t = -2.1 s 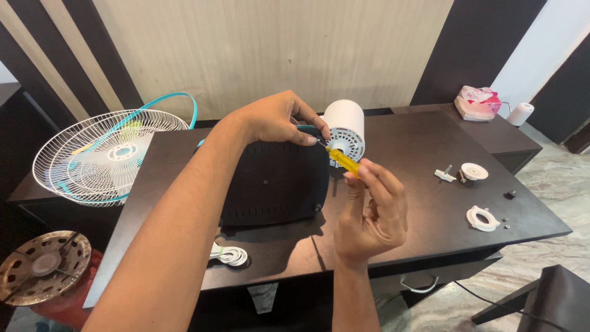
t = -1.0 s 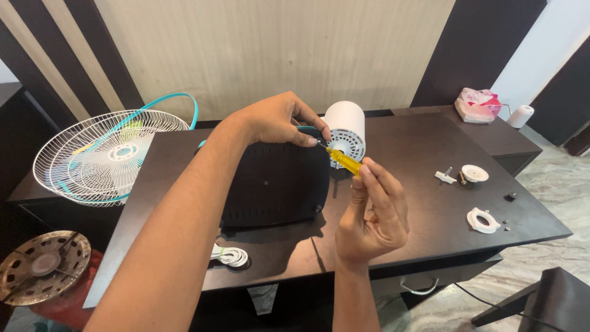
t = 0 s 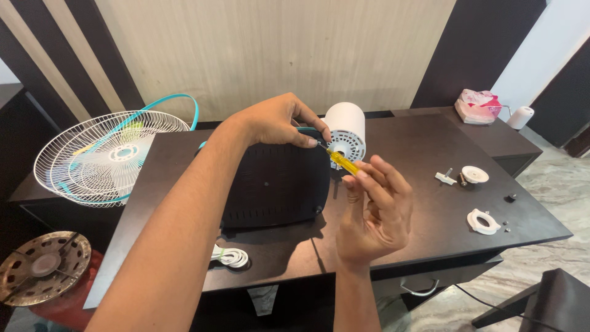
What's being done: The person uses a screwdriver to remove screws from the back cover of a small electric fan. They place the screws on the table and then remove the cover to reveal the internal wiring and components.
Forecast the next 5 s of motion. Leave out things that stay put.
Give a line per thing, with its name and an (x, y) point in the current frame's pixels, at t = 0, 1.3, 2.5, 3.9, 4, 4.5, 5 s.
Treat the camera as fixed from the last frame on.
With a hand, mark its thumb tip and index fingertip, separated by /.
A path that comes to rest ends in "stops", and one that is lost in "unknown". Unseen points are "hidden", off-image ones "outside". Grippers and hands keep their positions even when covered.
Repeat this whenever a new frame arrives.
yellow screwdriver: (342, 161) (337, 161) (331, 198) (330, 192) (334, 188) stops
black rubber foot with screw: (320, 142) (320, 142) (321, 146) (323, 165) stops
left hand: (312, 148)/(330, 139) (312, 149)/(331, 140) (312, 156)/(330, 142) (317, 165)/(318, 159) stops
right hand: (346, 177)/(358, 172) (341, 175)/(347, 164) (334, 166)/(326, 149) (325, 168)/(320, 164) (322, 167)/(321, 163) stops

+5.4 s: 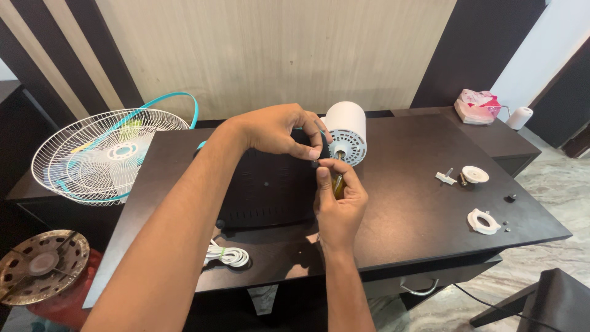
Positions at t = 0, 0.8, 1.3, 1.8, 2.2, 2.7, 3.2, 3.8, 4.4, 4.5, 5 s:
yellow screwdriver: (337, 187) (331, 192) (349, 197) (401, 210) (447, 204) (501, 198) (553, 192) (375, 210) (367, 226) (374, 230) (365, 229)
black rubber foot with screw: (315, 164) (314, 169) (320, 178) (369, 209) (540, 201) (528, 209) (532, 215) stops
left hand: (315, 161)/(315, 159) (317, 169)/(317, 163) (319, 162)/(321, 154) (324, 165)/(324, 157) (326, 167)/(327, 157) (335, 166)/(334, 154) (331, 168)/(321, 160) (325, 168)/(324, 159) (319, 213)/(318, 207) (317, 221)/(317, 212) (324, 234)/(322, 213)
right hand: (320, 168)/(317, 167) (313, 173)/(317, 172) (317, 181)/(320, 177) (375, 207)/(374, 202) (544, 202)/(546, 197) (529, 210)/(530, 205) (524, 189)/(543, 171) (376, 191)/(364, 202) (392, 204)/(374, 213) (404, 206)/(380, 215) (374, 218)/(371, 222)

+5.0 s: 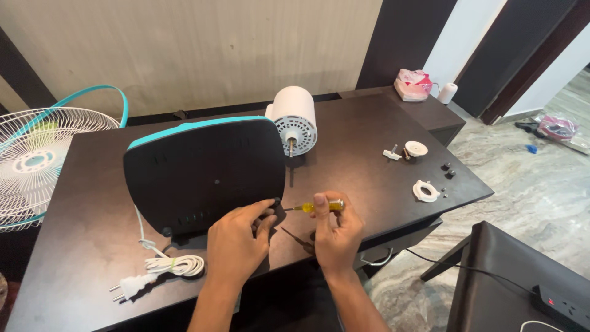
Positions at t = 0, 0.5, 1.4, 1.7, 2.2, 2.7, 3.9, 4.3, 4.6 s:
yellow screwdriver: (312, 207) (311, 206) (305, 210) (304, 211) (304, 210) (301, 217) (298, 217) stops
left hand: (273, 219)/(270, 199) (272, 217)/(267, 194) (272, 223)/(268, 197) (271, 225)/(268, 196) (271, 224)/(269, 199) (273, 223)/(266, 198) (264, 129)/(234, 117) stops
right hand: (318, 196)/(316, 201) (317, 200)/(314, 200) (301, 207)/(302, 201) (300, 211)/(303, 201) (298, 211)/(302, 201) (289, 219)/(298, 210) (286, 219)/(298, 207) (302, 213)/(296, 207) (290, 214)/(297, 209)

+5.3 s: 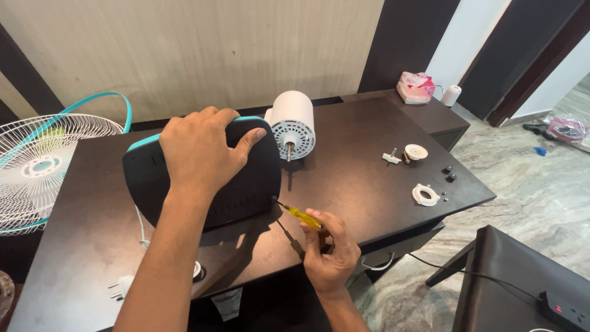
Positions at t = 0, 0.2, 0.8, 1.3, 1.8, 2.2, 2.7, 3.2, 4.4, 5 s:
yellow screwdriver: (301, 215) (300, 215) (297, 215) (300, 217) (296, 219) (300, 214) (302, 213) (322, 251) (312, 209) (308, 209)
left hand: (263, 135)/(232, 127) (263, 135)/(233, 125) (263, 135)/(231, 130) (264, 135)/(231, 130) (263, 135)/(232, 126) (263, 136)/(231, 130) (260, 138)/(234, 119) (267, 215)/(272, 199) (272, 205)/(274, 196) (281, 207)/(278, 197)
right hand: (302, 223)/(313, 211) (302, 222)/(309, 211) (310, 224)/(309, 210) (306, 227)/(316, 210) (297, 232)/(307, 215) (311, 225)/(316, 215) (310, 222)/(318, 216) (341, 215)/(337, 206) (286, 198)/(282, 193) (280, 202)/(277, 201)

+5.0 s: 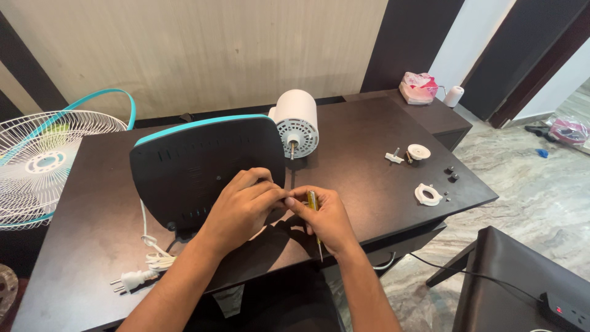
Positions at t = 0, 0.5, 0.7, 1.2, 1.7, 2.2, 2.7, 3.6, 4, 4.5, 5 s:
yellow screwdriver: (313, 207) (312, 211) (311, 211) (309, 213) (313, 212) (316, 208) (310, 208) (481, 167) (502, 151) (358, 197) (301, 226)
black rubber foot with screw: (284, 200) (284, 202) (283, 207) (282, 206) (282, 210) (288, 204) (291, 208) (467, 172) (463, 174) stops
left hand: (287, 205)/(284, 195) (275, 205)/(278, 198) (276, 208)/(277, 200) (279, 207)/(281, 198) (286, 208)/(275, 198) (288, 213)/(280, 196) (290, 218)/(282, 200) (292, 220)/(283, 205) (290, 220)/(280, 207) (261, 193)/(247, 190) (176, 211)/(163, 230)
right hand: (285, 200)/(283, 200) (288, 204)/(282, 204) (286, 210)/(283, 206) (284, 203)/(281, 213) (283, 212)/(281, 206) (291, 200)/(293, 204) (286, 200)/(286, 206) (471, 168)/(470, 166) (478, 141)/(488, 146) (394, 156)/(334, 165) (328, 183)/(276, 204)

